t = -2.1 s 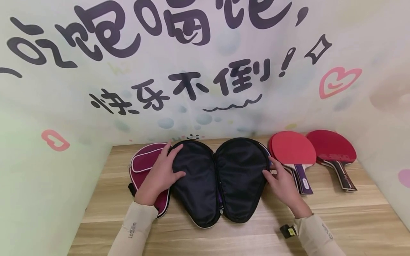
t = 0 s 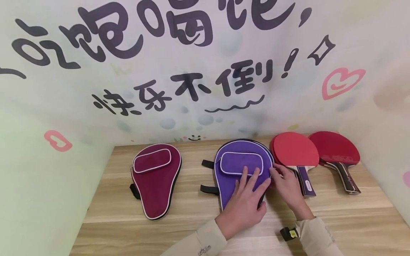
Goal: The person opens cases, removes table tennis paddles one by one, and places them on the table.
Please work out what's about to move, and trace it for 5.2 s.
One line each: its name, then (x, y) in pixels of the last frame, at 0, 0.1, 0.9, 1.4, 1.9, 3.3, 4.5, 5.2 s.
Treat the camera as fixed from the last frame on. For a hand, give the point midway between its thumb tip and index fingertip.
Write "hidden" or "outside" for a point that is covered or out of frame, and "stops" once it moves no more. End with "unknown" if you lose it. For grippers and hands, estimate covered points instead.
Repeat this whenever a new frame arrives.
purple paddle case: (242, 178) (241, 177) (216, 168) stops
maroon paddle case: (156, 178) (156, 178) (156, 178) (156, 178) (149, 174) (170, 155) (248, 181) (248, 183)
left hand: (265, 190) (263, 187) (179, 130) (143, 138) (134, 155) (167, 141) (233, 162) (260, 191)
right hand: (271, 164) (271, 163) (214, 131) (180, 137) (176, 153) (205, 132) (270, 166) (258, 150)

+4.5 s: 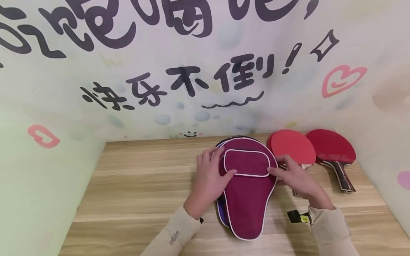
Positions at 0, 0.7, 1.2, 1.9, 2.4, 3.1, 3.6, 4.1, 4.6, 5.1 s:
maroon paddle case: (248, 183) (247, 184) (245, 187) (245, 187) (245, 188) (245, 188) (246, 186) (245, 185) (239, 180) (238, 181)
left hand: (231, 161) (258, 191) stops
right hand: (268, 165) (256, 148) (217, 154) (216, 159) (219, 158) (225, 146) (239, 140) (261, 146) (267, 151) (272, 168)

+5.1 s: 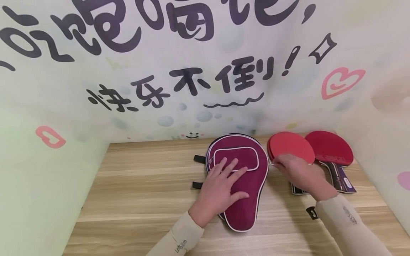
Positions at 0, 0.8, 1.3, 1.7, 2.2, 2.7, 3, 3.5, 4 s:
right hand: (273, 168) (263, 209) (257, 233) (239, 239) (261, 182) (265, 162) (265, 165) stops

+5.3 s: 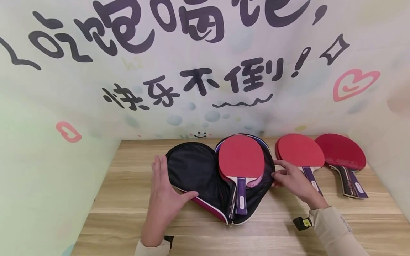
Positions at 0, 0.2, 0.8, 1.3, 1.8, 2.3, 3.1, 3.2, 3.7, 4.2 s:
red paddle with purple handle: (242, 166) (242, 166) (242, 166) (242, 166) (243, 165) (248, 164) (309, 151) (321, 152) (352, 157) (347, 159)
left hand: (181, 174) (184, 176) (204, 161) (212, 152) (212, 153) (219, 146) stops
right hand: (271, 167) (271, 167) (272, 167) (268, 172) (240, 198) (254, 196) (314, 174) (326, 175) (352, 179) (349, 181)

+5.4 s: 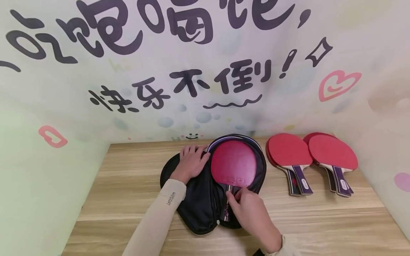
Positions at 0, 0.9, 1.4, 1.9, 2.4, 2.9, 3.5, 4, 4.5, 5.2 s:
maroon paddle case: (213, 185) (213, 185) (213, 186) (213, 185) (214, 185) (213, 185) (214, 186) (213, 187) (212, 186) (229, 183)
dark red paddle with black handle: (233, 169) (232, 168) (273, 150) (296, 154) stops
left hand: (208, 150) (207, 150) (207, 150) (207, 150) (208, 150) (207, 150) (195, 148) (166, 162) (166, 150) (214, 140)
right hand: (231, 197) (235, 198) (272, 183) (297, 176) (298, 177) (295, 172) (262, 166) stops

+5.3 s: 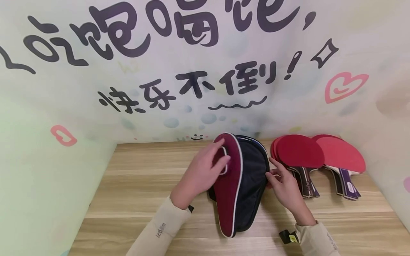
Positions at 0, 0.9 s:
left hand: (225, 146) (249, 165)

